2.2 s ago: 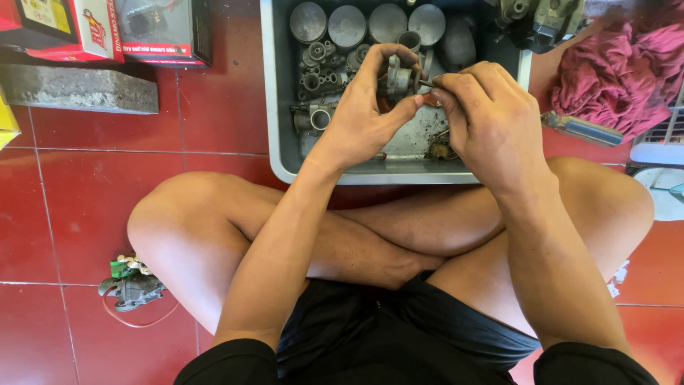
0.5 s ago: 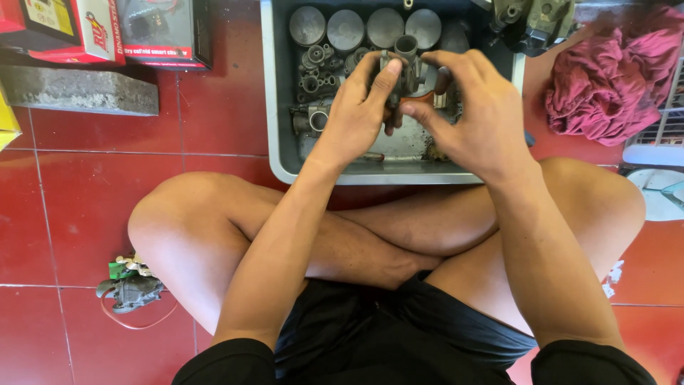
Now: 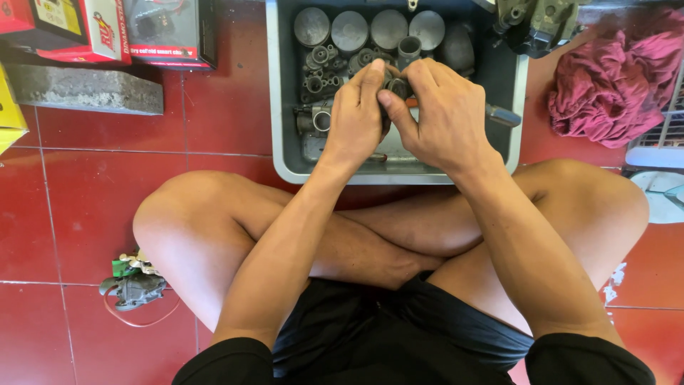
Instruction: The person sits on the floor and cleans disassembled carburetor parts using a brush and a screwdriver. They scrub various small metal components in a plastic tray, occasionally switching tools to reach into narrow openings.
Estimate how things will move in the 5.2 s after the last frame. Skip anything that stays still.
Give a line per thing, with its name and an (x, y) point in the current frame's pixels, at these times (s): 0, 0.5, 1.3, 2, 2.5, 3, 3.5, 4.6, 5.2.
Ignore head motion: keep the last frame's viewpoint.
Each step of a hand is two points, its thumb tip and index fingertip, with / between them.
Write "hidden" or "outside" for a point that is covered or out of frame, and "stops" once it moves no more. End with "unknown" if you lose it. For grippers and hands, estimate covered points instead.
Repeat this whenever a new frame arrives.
dark-handled screwdriver: (489, 111) (460, 121) (423, 132) (375, 142) stops
small gray carburetor body: (394, 86) (381, 76) (392, 64) (301, 46) (337, 39) (333, 43) (340, 61) (385, 76) (380, 65)
orange-handled paintbrush: (411, 103) (411, 103) (411, 103) (411, 103) (403, 105) (406, 118) (410, 107) (447, 90) (431, 110)
left hand: (378, 63)/(401, 91) (356, 55)/(391, 72) (382, 51)/(397, 29) (291, 45)/(287, 22) (324, 36)/(332, 15) (309, 36)/(341, 18) (329, 39)/(363, 34) (354, 47)/(392, 54) (356, 47)/(390, 44)
right hand: (385, 91)/(407, 87) (376, 85)/(399, 87) (400, 83)/(402, 75) (392, 82)/(382, 90) (436, 107)/(429, 114) (423, 109)/(424, 115) (410, 120)/(426, 103) (442, 79)/(437, 64) (425, 93)/(418, 84)

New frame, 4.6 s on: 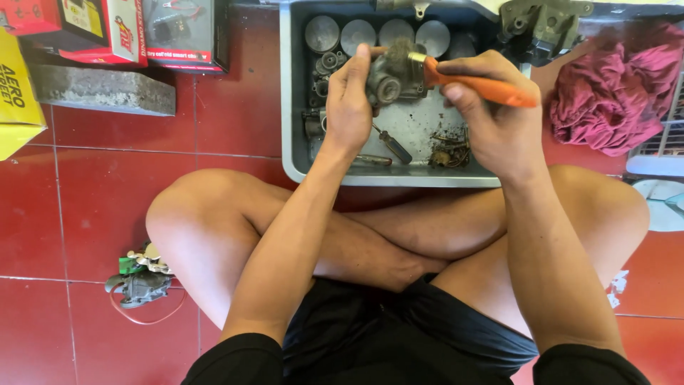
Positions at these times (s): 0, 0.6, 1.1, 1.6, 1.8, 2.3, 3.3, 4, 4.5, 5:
small gray carburetor body: (391, 79) (387, 69) (375, 62) (373, 64) (374, 62) (350, 44) (402, 95) hidden hidden hidden
orange-handled paintbrush: (454, 78) (439, 87) (436, 97) (478, 60) (439, 108) (459, 99) (481, 83) (493, 101) (492, 101) (442, 137)
left hand: (362, 51)/(399, 59) (364, 51)/(396, 49) (354, 50)/(377, 31) (348, 46)/(378, 39) (351, 47)/(374, 41) (364, 45)/(340, 24) (409, 109)/(411, 96) (414, 119)/(408, 99) (411, 132)/(396, 114) (409, 118)/(410, 108)
right hand: (446, 81)/(441, 68) (430, 94)/(423, 86) (455, 81)/(437, 90) (487, 51)/(496, 64) (437, 97)/(441, 99) (460, 53)/(434, 79) (436, 91)/(457, 80) (449, 81)/(475, 65) (456, 82)/(469, 71) (417, 144)/(422, 108)

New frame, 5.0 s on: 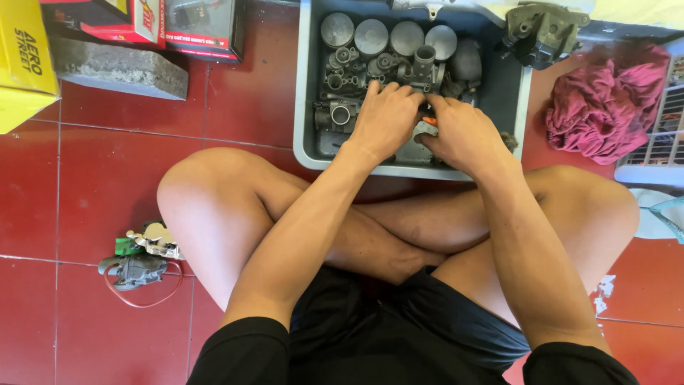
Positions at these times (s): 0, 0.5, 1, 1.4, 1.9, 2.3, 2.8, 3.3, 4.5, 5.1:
orange-handled paintbrush: (449, 128) (426, 142) (253, 250) (104, 314) (124, 318) (124, 345) outside outside (500, 99) (465, 105)
carburetor with green collar and red hose: (135, 269) (135, 269) (135, 269) (135, 269) (140, 268) (40, 382) (78, 381) (296, 308) (388, 47) (414, 76)
left hand: (415, 114)/(417, 105) (407, 141)/(391, 144) (99, 268)/(97, 239) (117, 300)/(105, 304) (135, 276)/(137, 271) outside/(72, 358) outside/(90, 336) (245, 312)/(279, 277) (378, 95)/(356, 47) (421, 118)/(396, 56)
right hand: (423, 137)/(429, 104) (413, 154)/(420, 151) (204, 234)/(197, 229) (54, 323)/(81, 293) (130, 320)/(117, 324) (129, 333)/(129, 340) outside outside (478, 69)/(455, 70) (445, 111)/(462, 100)

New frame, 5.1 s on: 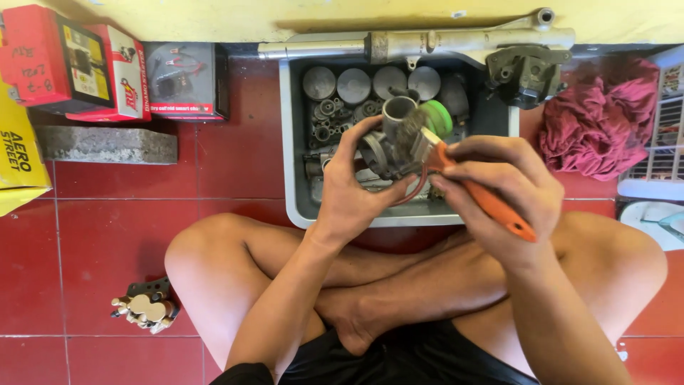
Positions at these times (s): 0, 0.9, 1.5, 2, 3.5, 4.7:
orange-handled paintbrush: (454, 173) (435, 157) (469, 147) (450, 121) (431, 147) (430, 171)
carburetor with green collar and red hose: (400, 143) (376, 136) (372, 137) (402, 164) (340, 126) (357, 125)
left hand: (412, 177)/(380, 119) (379, 161)/(366, 121) (389, 171)/(355, 118) (406, 196)/(391, 144) (313, 137)/(324, 109) (347, 148)/(352, 118)
right hand: (435, 178)/(450, 169) (428, 171)/(421, 164) (454, 136)/(462, 133) (439, 121)/(442, 117) (431, 158)/(442, 143) (422, 180)/(427, 176)

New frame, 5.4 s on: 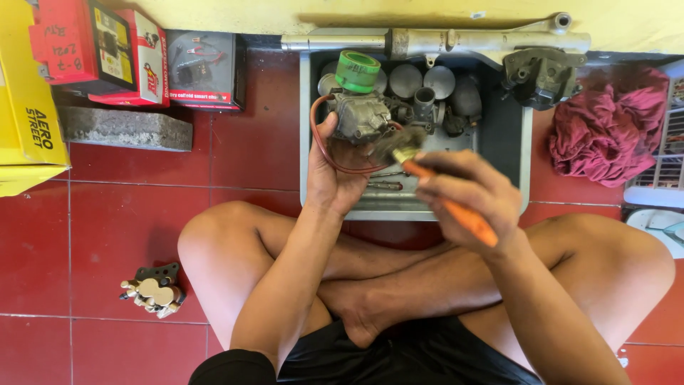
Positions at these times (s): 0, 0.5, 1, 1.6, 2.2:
orange-handled paintbrush: (427, 180) (380, 196) (383, 195) (476, 162) (510, 139)
carburetor with green collar and red hose: (358, 110) (381, 119) (372, 116) (372, 121) (387, 132)
left hand: (331, 112)/(357, 106) (352, 114)/(388, 115) (341, 114)/(374, 111) (350, 130)/(364, 101) (372, 147)/(383, 115)
right hand: (418, 193)/(417, 185) (376, 204)/(369, 198) (382, 202)/(374, 200) (489, 171)/(492, 162) (499, 128)/(497, 127)

